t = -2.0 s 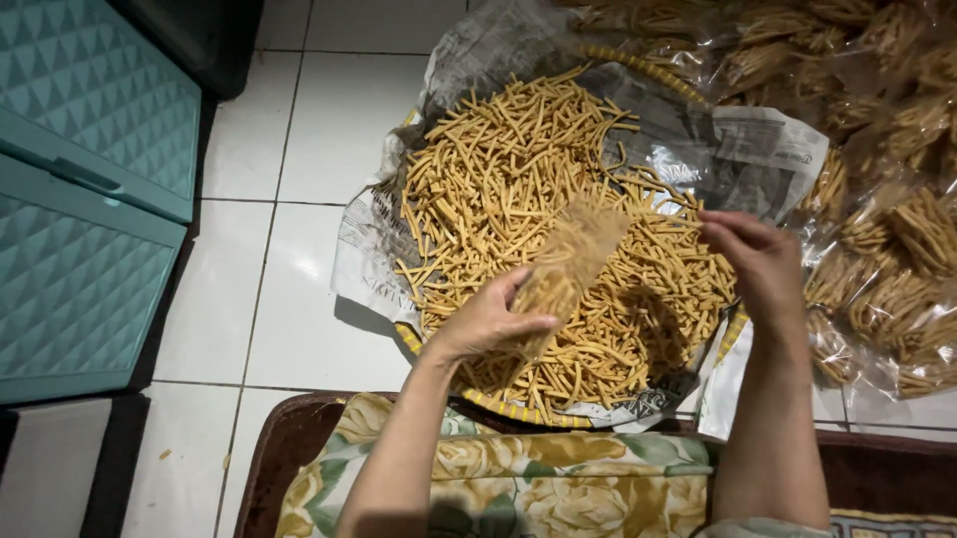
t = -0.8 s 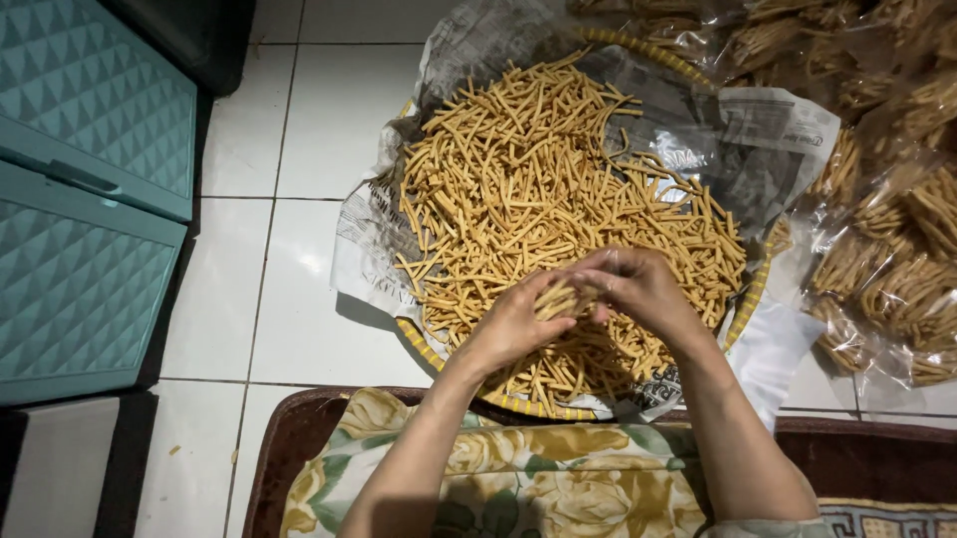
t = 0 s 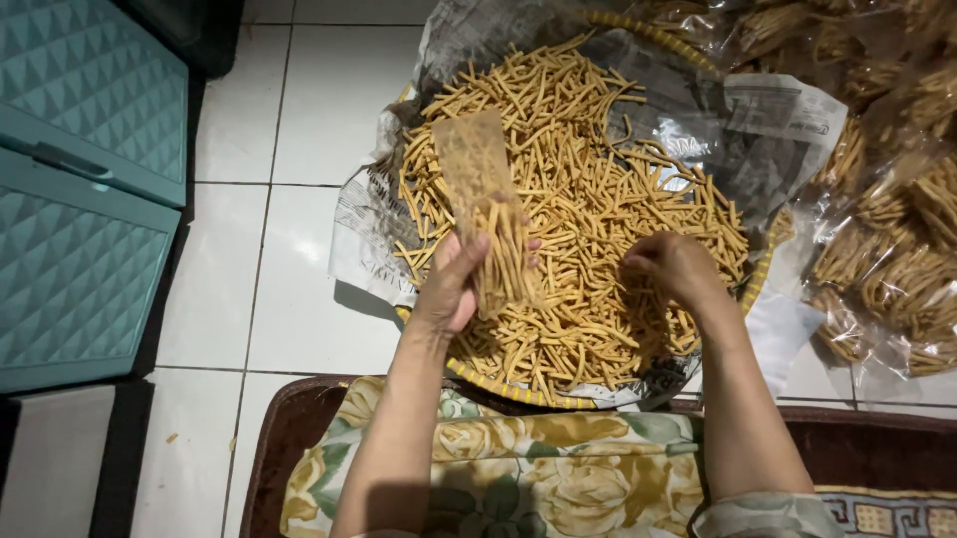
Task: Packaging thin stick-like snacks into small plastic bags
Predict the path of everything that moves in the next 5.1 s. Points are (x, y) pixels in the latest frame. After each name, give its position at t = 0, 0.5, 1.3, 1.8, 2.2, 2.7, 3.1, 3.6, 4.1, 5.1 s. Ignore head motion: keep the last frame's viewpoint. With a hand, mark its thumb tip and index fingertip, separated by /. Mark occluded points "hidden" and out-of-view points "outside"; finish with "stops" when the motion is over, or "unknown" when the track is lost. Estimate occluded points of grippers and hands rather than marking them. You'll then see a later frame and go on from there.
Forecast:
clear plastic bag of snack sticks: (486, 209) (467, 199) (585, 276) (594, 275) (580, 287) (568, 295) (562, 286) (567, 293) (512, 226) (581, 272)
pinch of yellow snack sticks: hidden (614, 273) (704, 205) (642, 238) (595, 267) hidden hidden hidden hidden hidden
pinch of yellow snack sticks: hidden hidden hidden hidden hidden hidden hidden hidden (673, 278) (709, 220)
left hand: (496, 229)/(502, 219) (458, 214)/(491, 197) (577, 334)/(582, 282) (578, 342)/(586, 280) (576, 333)/(575, 272) (577, 327)/(570, 271) (582, 319)/(570, 264) (591, 318)/(585, 296) (524, 253)/(522, 235) (572, 321)/(570, 270)
right hand: (625, 264)/(624, 264) (622, 281)/(624, 273) (741, 181)/(751, 176) (655, 213)/(671, 203) (604, 252)/(607, 246) (586, 264)/(587, 260) (586, 253)/(557, 270) (603, 266)/(600, 263) (677, 274)/(681, 276) (743, 211)/(744, 204)

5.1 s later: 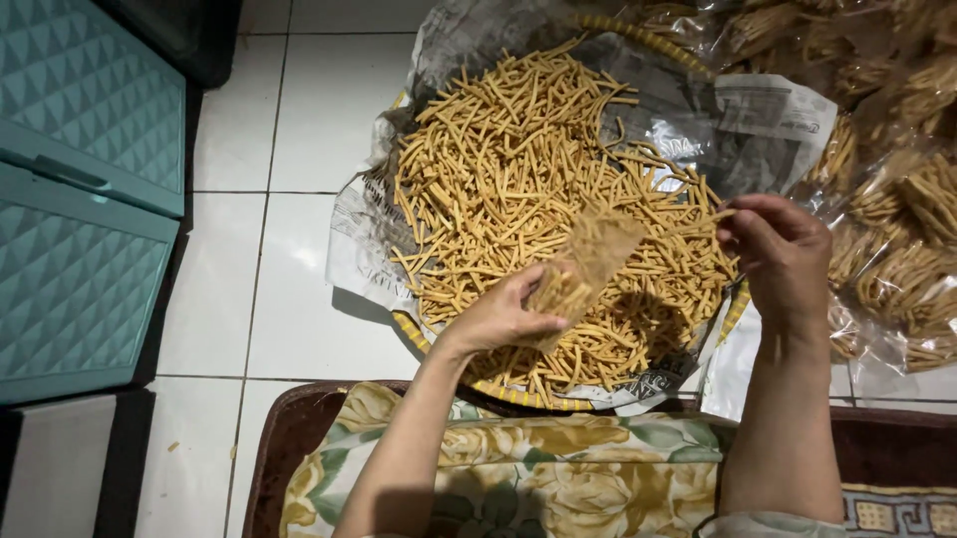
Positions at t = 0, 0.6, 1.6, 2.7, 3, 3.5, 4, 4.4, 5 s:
clear plastic bag of snack sticks: (577, 276) (589, 299) (556, 325) (606, 311) (636, 280) outside hidden hidden hidden
small clear plastic bag: hidden hidden hidden hidden hidden hidden hidden (754, 353) (562, 303)
pinch of yellow snack sticks: (703, 223) (623, 266) hidden hidden hidden hidden hidden hidden hidden
left hand: (568, 325)/(567, 274) (576, 351)/(586, 301) (576, 326)/(589, 299) (571, 367)/(581, 317) (549, 311)/(548, 266) (538, 289)/(536, 251) (536, 289)/(534, 252) (534, 289)/(536, 252) (538, 271)/(541, 225)
right hand: (737, 213)/(737, 206) (656, 253)/(642, 251) (600, 311)/(594, 311) (676, 238)/(663, 284) (704, 211)/(686, 248) outside (774, 338)/(780, 337) (774, 354)/(778, 359) (585, 298)/(571, 290)

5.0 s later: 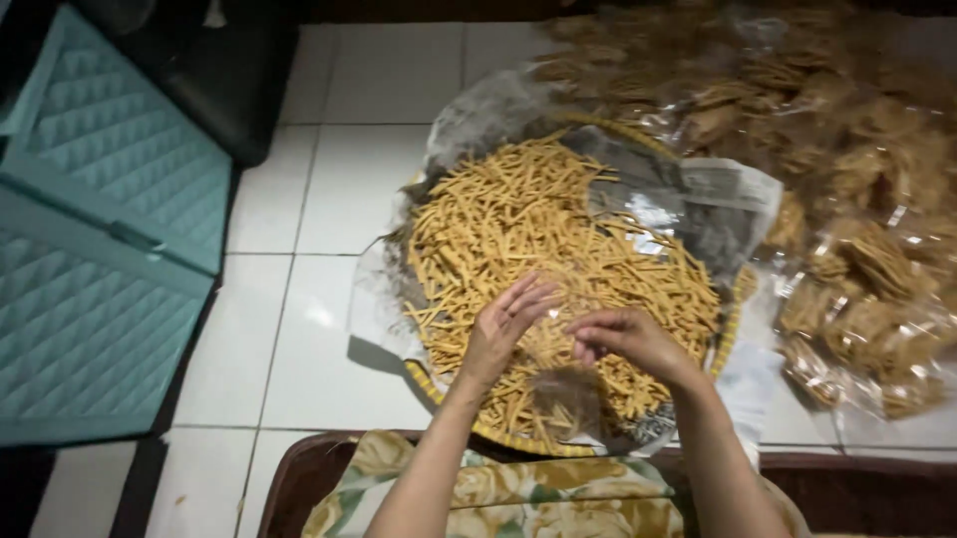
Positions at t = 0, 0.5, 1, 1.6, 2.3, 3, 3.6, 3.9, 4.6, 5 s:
small clear plastic bag: (556, 341) (550, 349) (555, 364) (555, 373) (536, 371) (479, 246) (470, 231) (476, 229) (478, 230) (481, 235)
handful of yellow snack sticks: hidden hidden hidden hidden hidden hidden hidden (544, 190) (554, 207) (590, 238)
left hand: (535, 309)/(536, 271) (554, 327)/(554, 309) (555, 323)/(557, 316) (550, 348)/(534, 351) (536, 341)/(538, 342) (463, 272)/(448, 243) (467, 263)/(445, 234) (475, 267)/(451, 234) (470, 267)/(457, 242) (482, 274)/(467, 248)
right hand: (577, 335)/(564, 329) (560, 325)/(558, 322) (560, 326)/(560, 336) (564, 344)/(581, 349) (561, 344)/(560, 348) (560, 219)/(588, 205) (498, 189)/(564, 177) (502, 194)/(564, 174) (528, 229)/(567, 193) (595, 262)/(598, 251)

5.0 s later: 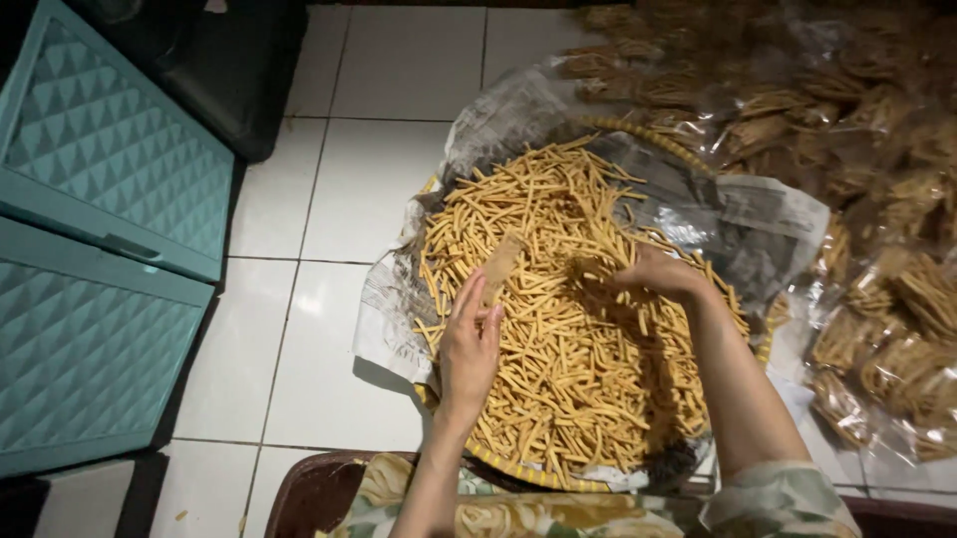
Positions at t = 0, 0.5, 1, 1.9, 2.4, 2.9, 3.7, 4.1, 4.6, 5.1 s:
small clear plastic bag: (501, 266) (522, 283) (545, 293) (532, 287) (551, 295) (563, 301) (552, 286) (575, 288) (606, 315) (575, 293)
handful of yellow snack sticks: (613, 257) (602, 318) (588, 350) (576, 361) (586, 366) (586, 370) (572, 365) (563, 389) (569, 382) (587, 354)
left hand: (502, 310)/(485, 279) (529, 328)/(517, 293) (535, 326)/(536, 303) (525, 326)/(514, 291) (558, 343)/(554, 305) (554, 345)/(546, 303) (542, 326)/(561, 299) (556, 329)/(574, 312) (571, 337)/(586, 351) (539, 319)/(551, 299)
right hand: (618, 283)/(621, 270) (583, 356)/(609, 347) (578, 402)/(571, 369) (580, 415)/(588, 375) (597, 413)/(598, 372) (591, 414)/(588, 382) (538, 419)/(570, 366) (562, 425)/(554, 391) (564, 406)/(559, 385) (554, 367)/(550, 352)

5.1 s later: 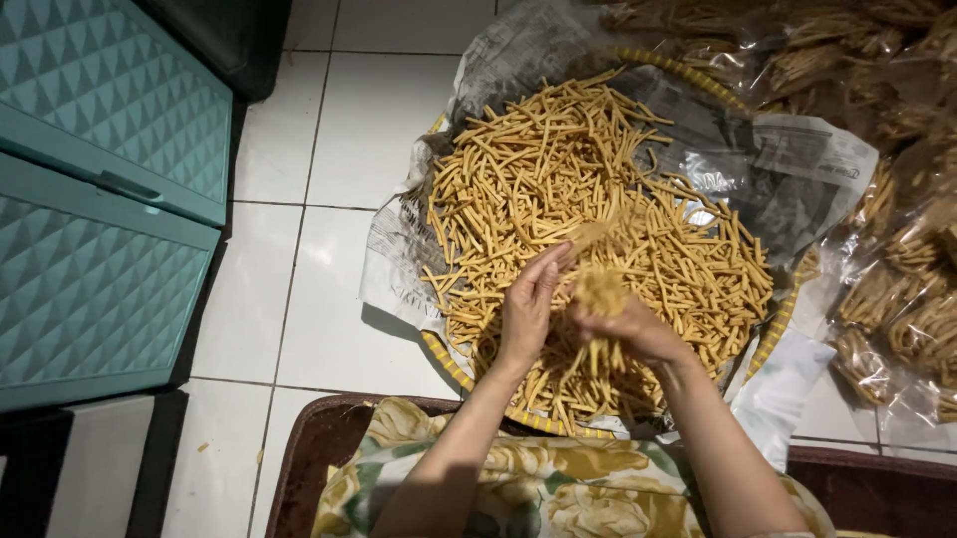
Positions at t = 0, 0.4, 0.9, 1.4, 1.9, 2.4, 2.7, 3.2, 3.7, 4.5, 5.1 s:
small clear plastic bag: (592, 242) (602, 264) (598, 267) (572, 252) (537, 241) (556, 238) (550, 231) (534, 245) (533, 241) (559, 258) (561, 269)
handful of yellow snack sticks: (601, 306) (650, 275) (619, 287) (605, 297) (591, 318) (599, 323) (610, 320) (590, 298) (585, 303) (600, 299) (594, 279)
left hand: (553, 268)/(566, 248) (598, 325)/(600, 297) (591, 311)/(585, 274) (551, 268)/(553, 247) (550, 280)/(560, 264) (565, 290)/(594, 265) (566, 298)/(595, 267) (574, 292)/(592, 270) (576, 293)/(581, 284) (593, 311)/(606, 282) (588, 318)/(620, 299)
right hand: (566, 318)/(563, 304) (626, 278)/(623, 247) (572, 278)/(596, 264) (573, 326)/(580, 301) (579, 368)/(573, 297) (581, 336)/(569, 311) (593, 319)/(579, 294) (569, 338)/(576, 304) (571, 346)/(575, 313) (582, 324)/(586, 289) (584, 330)/(618, 246)

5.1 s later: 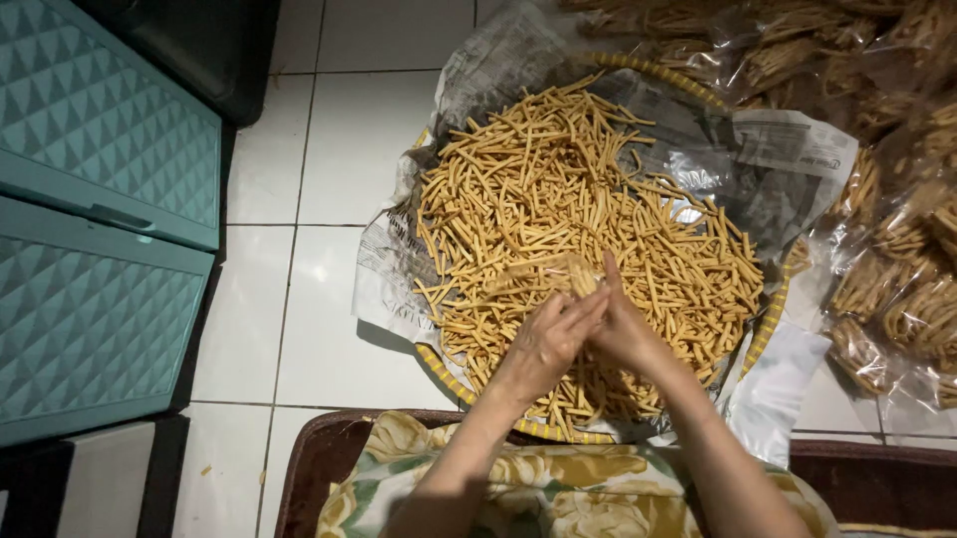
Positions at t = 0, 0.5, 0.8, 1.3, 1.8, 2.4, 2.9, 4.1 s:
small clear plastic bag: (550, 276) (563, 266) (558, 263) (557, 272) (567, 335) (593, 325) (510, 266) (540, 286)
handful of yellow snack sticks: (585, 284) (607, 329) (598, 311) (586, 307) (567, 350) (565, 355) (508, 297) (538, 322)
left hand: (580, 324)/(610, 303) (585, 328)/(611, 305) (573, 317)/(598, 288) (569, 316)/(587, 282) (545, 328)/(576, 295) (584, 396)/(600, 338) (536, 325)/(533, 285) (560, 326)/(565, 286)
right hand: (577, 336)/(606, 250) (584, 323)/(594, 256) (578, 322)/(589, 278) (586, 318)/(589, 283) (589, 320)/(560, 303) (703, 247)/(675, 255) (648, 222)/(679, 216) (652, 305)/(666, 305)

